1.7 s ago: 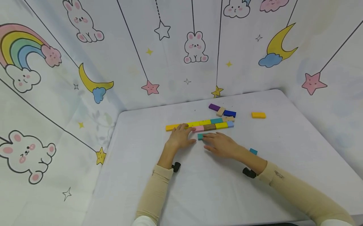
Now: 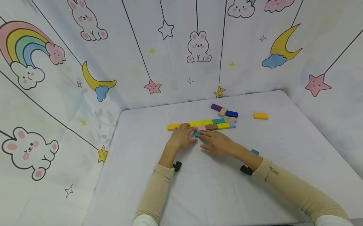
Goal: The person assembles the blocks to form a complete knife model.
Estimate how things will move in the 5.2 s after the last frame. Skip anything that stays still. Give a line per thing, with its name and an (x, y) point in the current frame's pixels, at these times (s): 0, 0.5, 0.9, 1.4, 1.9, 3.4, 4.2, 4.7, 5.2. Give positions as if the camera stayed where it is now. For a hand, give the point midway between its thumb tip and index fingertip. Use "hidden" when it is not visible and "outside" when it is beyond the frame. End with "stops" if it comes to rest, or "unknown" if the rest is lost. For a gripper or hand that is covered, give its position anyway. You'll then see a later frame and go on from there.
dark blue block: (232, 114) (232, 114) (232, 114) (232, 114) (232, 114) (239, 113) (244, 115) (247, 120) (248, 126)
right hand: (201, 142) (202, 142) (202, 140) (212, 132) (225, 120) (237, 118) (242, 121) (246, 125) (248, 132)

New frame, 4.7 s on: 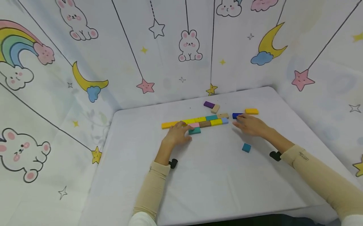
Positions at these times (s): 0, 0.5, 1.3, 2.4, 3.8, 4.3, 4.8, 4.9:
dark blue block: (238, 116) (239, 121) (234, 126) (219, 130) (207, 129) stops
right hand: (237, 121) (239, 127) (234, 134) (220, 138) (208, 138) unknown

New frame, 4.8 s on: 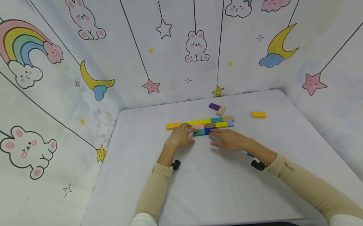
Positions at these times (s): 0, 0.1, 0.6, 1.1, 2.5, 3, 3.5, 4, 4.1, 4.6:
plain wooden block: (221, 110) (221, 110) (221, 110) (221, 111) (229, 110) (233, 110) (236, 111) (238, 112) (238, 113) (241, 115)
right hand: (211, 140) (211, 138) (220, 118) (222, 114) (228, 115) (231, 115) (234, 118) (235, 120) (236, 120) (238, 123)

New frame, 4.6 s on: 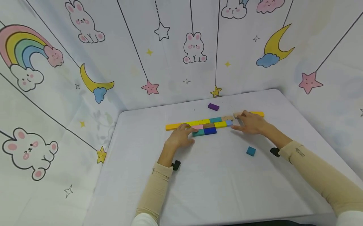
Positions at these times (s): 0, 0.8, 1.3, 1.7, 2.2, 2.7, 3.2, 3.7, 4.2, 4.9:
plain wooden block: (239, 115) (242, 122) (240, 126) (238, 127) (234, 129) (228, 130) (224, 130) stops
right hand: (236, 122) (239, 131) (238, 135) (236, 137) (231, 137) (227, 137) (224, 137) (223, 137) (222, 137) (227, 135)

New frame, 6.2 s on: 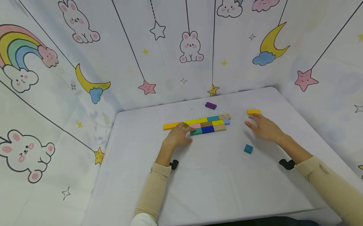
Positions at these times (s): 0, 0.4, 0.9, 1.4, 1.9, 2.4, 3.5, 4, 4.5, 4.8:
orange-yellow block: (254, 112) (254, 113) (254, 112) (251, 116) (247, 122) (244, 125) (236, 132) (231, 133) (224, 136) (219, 137)
right hand: (250, 121) (252, 116) (253, 117) (250, 122) (247, 128) (245, 132) (238, 141) (233, 143) (226, 145) (222, 146)

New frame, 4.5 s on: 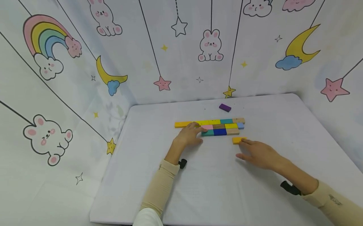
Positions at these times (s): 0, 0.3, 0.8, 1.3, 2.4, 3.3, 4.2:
orange-yellow block: (239, 141) (234, 141) (227, 141) (221, 140) (211, 139) (208, 138) (208, 138)
right hand: (240, 151) (235, 151) (228, 151) (221, 151) (210, 149) (207, 146) (207, 147)

